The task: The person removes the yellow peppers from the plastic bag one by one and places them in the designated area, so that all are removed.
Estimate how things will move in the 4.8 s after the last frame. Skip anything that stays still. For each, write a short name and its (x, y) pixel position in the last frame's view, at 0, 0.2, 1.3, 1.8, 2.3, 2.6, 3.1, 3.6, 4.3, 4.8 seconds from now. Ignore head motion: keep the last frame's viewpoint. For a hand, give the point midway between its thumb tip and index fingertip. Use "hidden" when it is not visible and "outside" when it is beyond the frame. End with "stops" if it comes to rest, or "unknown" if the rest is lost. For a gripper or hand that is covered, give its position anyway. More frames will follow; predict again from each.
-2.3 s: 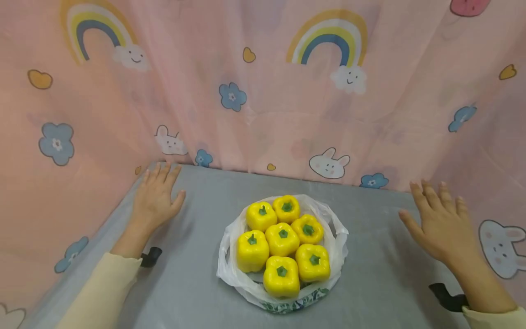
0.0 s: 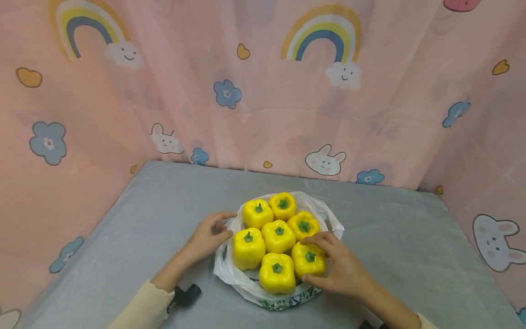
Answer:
yellow bell pepper: (309, 260) (309, 259) (335, 223) (351, 202) (353, 202) (352, 203) stops
right hand: (309, 260) (308, 259) (336, 218) (352, 197) (356, 195) (356, 196) (353, 197) (352, 198) (355, 190) (342, 196)

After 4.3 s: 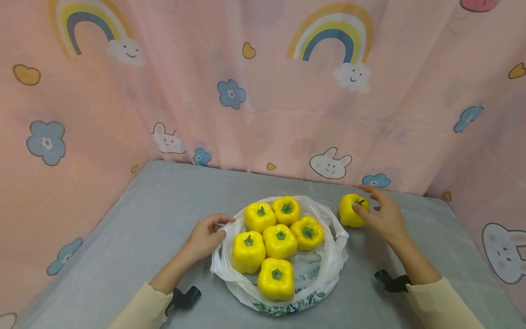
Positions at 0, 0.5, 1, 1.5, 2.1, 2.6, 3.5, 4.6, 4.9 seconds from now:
yellow bell pepper: (308, 233) (308, 233) (308, 233) (308, 233) (308, 233) (307, 232) (308, 231) (369, 229) (387, 226)
right hand: (361, 195) (349, 202) (323, 218) (315, 225) (309, 230) (307, 231) (310, 228) (370, 221) (386, 219)

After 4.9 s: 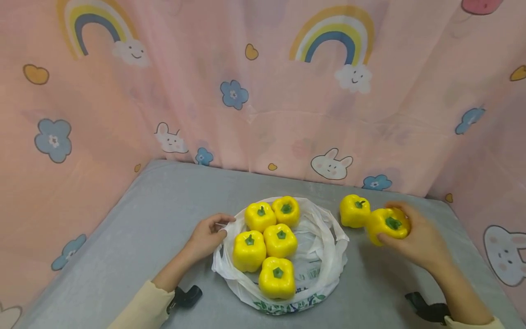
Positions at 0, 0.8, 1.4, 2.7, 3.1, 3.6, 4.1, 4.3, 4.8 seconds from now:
yellow bell pepper: (387, 226) (388, 215) stops
right hand: (386, 219) (387, 207) (382, 207) (381, 201) (354, 193) (325, 192) (300, 199) (295, 202) (290, 204)

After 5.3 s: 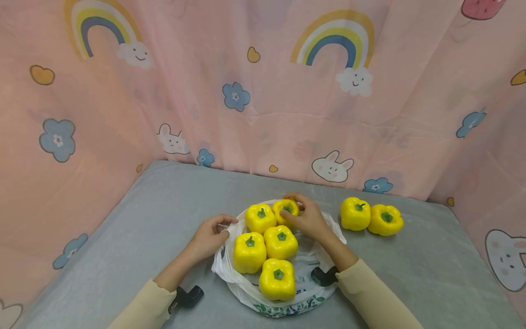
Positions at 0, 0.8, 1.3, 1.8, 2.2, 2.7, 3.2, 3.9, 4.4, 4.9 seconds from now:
yellow bell pepper: (286, 212) (289, 213) (302, 212) (329, 211) (360, 216) (394, 224) (420, 235) (428, 230) (417, 226) (415, 227)
right hand: (290, 204) (294, 202) (307, 200) (335, 199) (365, 202) (397, 209) (426, 218) (438, 216) (427, 213) (424, 213)

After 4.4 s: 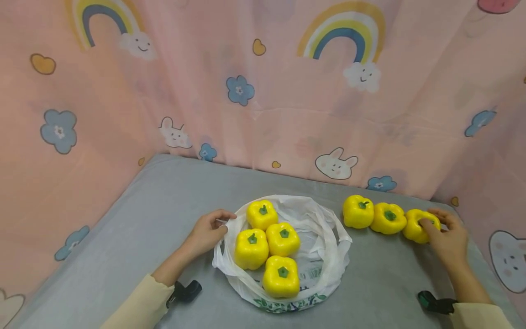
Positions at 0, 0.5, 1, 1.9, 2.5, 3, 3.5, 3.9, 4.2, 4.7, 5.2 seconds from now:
right hand: (431, 213) (428, 213) (430, 214) (424, 215) (422, 207) (389, 209) (359, 211) (330, 219) (314, 225) (298, 227) (291, 229)

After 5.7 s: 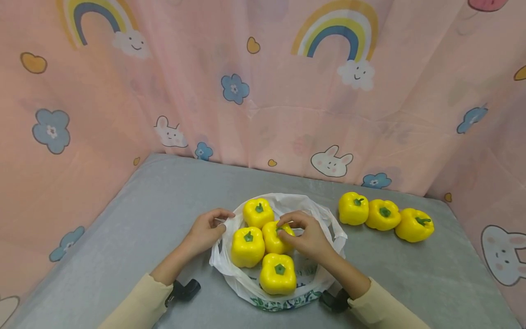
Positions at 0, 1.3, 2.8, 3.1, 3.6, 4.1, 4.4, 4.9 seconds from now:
yellow bell pepper: (279, 238) (313, 219) (359, 232) stops
right hand: (285, 228) (323, 211) (370, 222) (368, 222) (367, 223) (367, 221) (354, 224) (309, 245)

